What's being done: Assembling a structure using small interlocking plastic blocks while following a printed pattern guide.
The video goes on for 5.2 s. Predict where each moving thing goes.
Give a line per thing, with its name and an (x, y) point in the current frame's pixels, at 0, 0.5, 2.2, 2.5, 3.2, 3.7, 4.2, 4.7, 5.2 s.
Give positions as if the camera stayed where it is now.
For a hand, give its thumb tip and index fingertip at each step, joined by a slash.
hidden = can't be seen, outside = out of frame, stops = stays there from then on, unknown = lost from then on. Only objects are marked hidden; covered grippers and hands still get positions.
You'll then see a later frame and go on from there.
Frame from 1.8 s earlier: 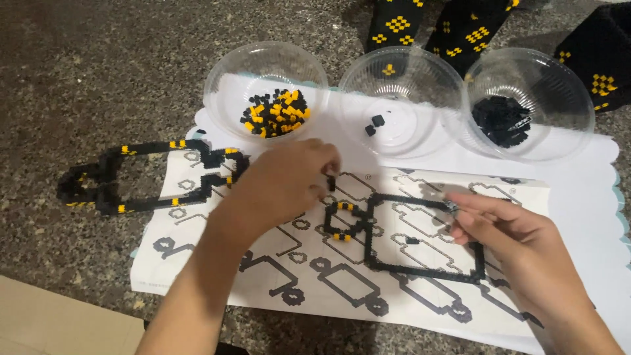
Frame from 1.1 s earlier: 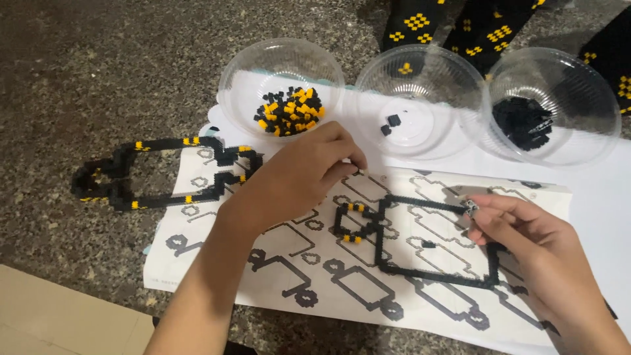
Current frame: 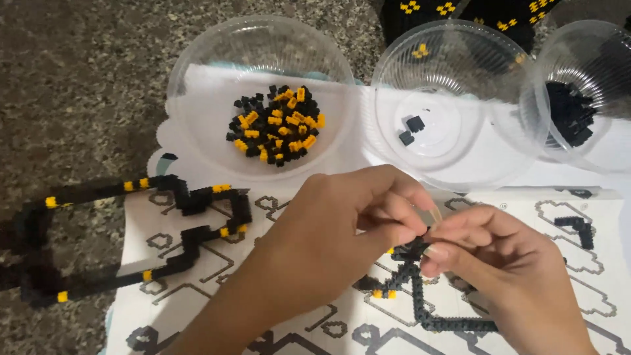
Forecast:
small white plastic hammer: hidden hidden (413, 268) (445, 287) (280, 318) stops
small black block cluster: (419, 247) (441, 267) hidden hidden (534, 325) hidden hidden hidden hidden
left hand: (405, 226)/(425, 220) (403, 227)/(415, 211) outside/(370, 325) (431, 336)/(424, 325) outside unknown
right hand: (434, 253)/(438, 237) (457, 267)/(454, 258) (481, 283)/(495, 285) (475, 282)/(493, 281) (539, 336)/outside unknown

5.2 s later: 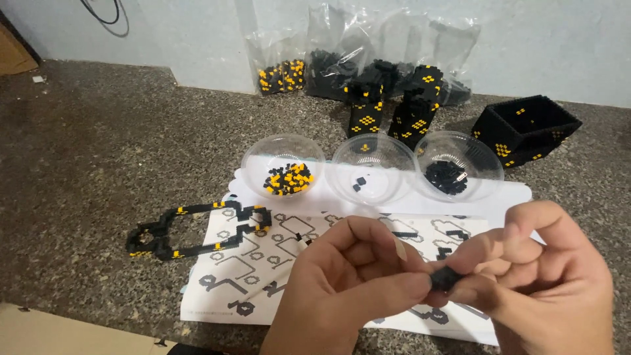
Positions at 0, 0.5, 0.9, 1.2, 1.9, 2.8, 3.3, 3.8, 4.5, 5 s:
small black block cluster: (444, 279) (448, 290) (453, 296) (456, 298) (450, 292) (440, 289) (433, 279) (396, 253) (388, 259) (387, 256)
left hand: (422, 286)/(392, 262) (432, 297)/(400, 265) (448, 292)/(429, 276) (454, 290)/(431, 276) (438, 284)/(434, 276) (362, 345)/(378, 341) unknown
right hand: (454, 286)/(504, 244) (459, 302)/(515, 257) (467, 310)/(525, 261) (469, 313)/(529, 263) (463, 306)/(511, 262) (447, 304)/(491, 256) (440, 290)/(464, 260) (405, 258)/(401, 239) (395, 284)/(393, 261) (464, 224)/(464, 219)

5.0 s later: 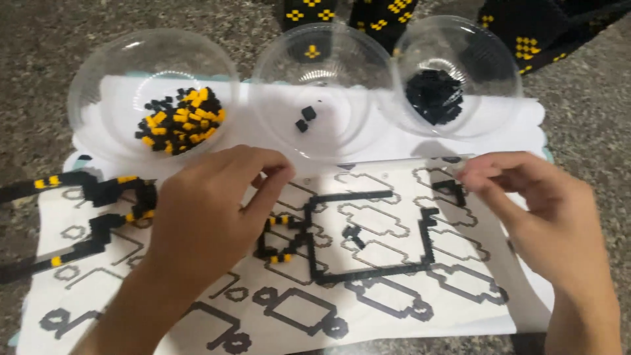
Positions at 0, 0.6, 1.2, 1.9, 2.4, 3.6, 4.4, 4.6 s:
small white plastic hammer: (182, 286) (182, 286) (182, 286) (385, 259) (392, 258) (158, 293) (278, 258) (290, 231)
black rectangular block frame with yellow-dotted loop: (355, 238) (351, 243) (322, 244) (320, 243) (321, 247) (360, 250) (382, 253) (370, 246)
left hand: (288, 172)/(282, 170) (280, 170)/(275, 165) (186, 298)/(124, 248) (359, 304)/(366, 274) (356, 308)/(368, 263) (153, 292)/(153, 292) (265, 292)/(263, 256) (252, 262)/(269, 238)
right hand: (469, 183)/(469, 175) (433, 232)/(422, 216) (406, 251)/(396, 224) (410, 248)/(399, 212) (417, 248)/(408, 230) (448, 237)/(434, 213) (464, 235)/(462, 234) (454, 230)/(438, 206)

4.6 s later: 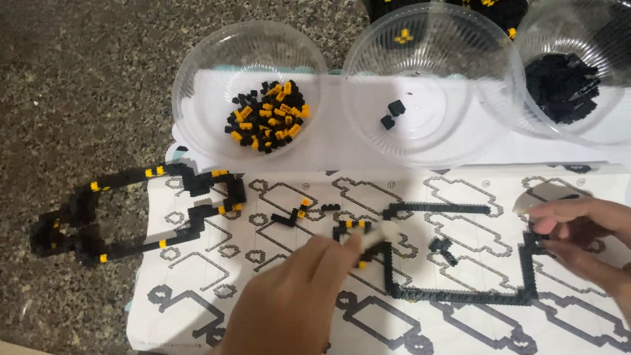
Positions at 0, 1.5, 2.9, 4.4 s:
small white plastic hammer: (373, 239) (317, 255) (374, 249) (357, 233)
left hand: (337, 270)/(356, 247) (291, 291)/(310, 263) (348, 279)/(362, 258) (337, 263)/(354, 235)
right hand: (550, 247)/(531, 215) (543, 238)/(533, 232) (547, 247)/(529, 216) (551, 244)/(530, 219)

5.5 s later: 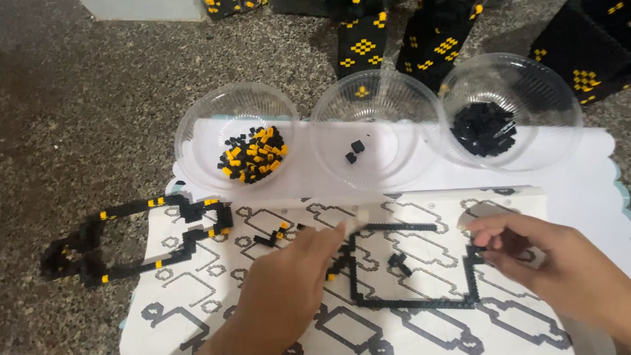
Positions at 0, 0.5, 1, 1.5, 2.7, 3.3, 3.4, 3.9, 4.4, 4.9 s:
small white plastic hammer: (353, 223) (365, 220) (410, 215) (381, 223) (233, 291) hidden hidden hidden hidden hidden
black rectangular block frame with yellow-dotted loop: (399, 264) (400, 264) (406, 267) (401, 266) (402, 266) (398, 272) (398, 274) (398, 273) (394, 275) (391, 275)
left hand: (327, 253)/(340, 231) (343, 244)/(350, 228) (371, 249)/(391, 226) (343, 256)/(368, 232) (249, 296)/(253, 274) (345, 271)/(349, 255) (348, 275)/(346, 255) (349, 275)/(352, 255) (344, 205)/(344, 198) (338, 188)/(333, 182)
right hand: (493, 260)/(469, 233) (489, 259)/(465, 235) (491, 260)/(465, 233) (491, 259)/(465, 233) (497, 260)/(472, 227) (496, 259)/(474, 226) (496, 257)/(477, 226) (497, 259)/(479, 228) (484, 268)/(473, 227) (476, 206)/(472, 198)

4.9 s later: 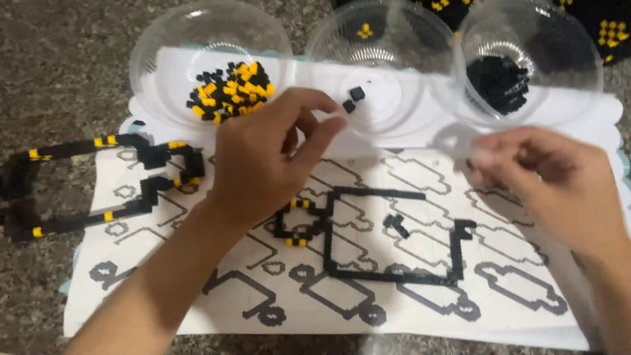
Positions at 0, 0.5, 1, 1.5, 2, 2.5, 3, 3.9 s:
small black and yellow zigzag block piece: (253, 190) (253, 190) (253, 190) (253, 190) (258, 189) (274, 178) (457, 205) (468, 190)
left hand: (339, 122)/(334, 114) (329, 113)/(326, 106) (255, 61)/(260, 85) (244, 214)/(257, 174) (258, 213)/(263, 198) (261, 196)/(264, 185) (423, 230)/(426, 212) (363, 215)/(366, 182)
right hand: (485, 161)/(481, 152) (472, 167)/(474, 161) (485, 159)/(486, 160) (503, 136)/(504, 148) (506, 142)/(503, 145) (508, 144)/(506, 147) (458, 231)/(447, 190) (481, 175)/(470, 191)

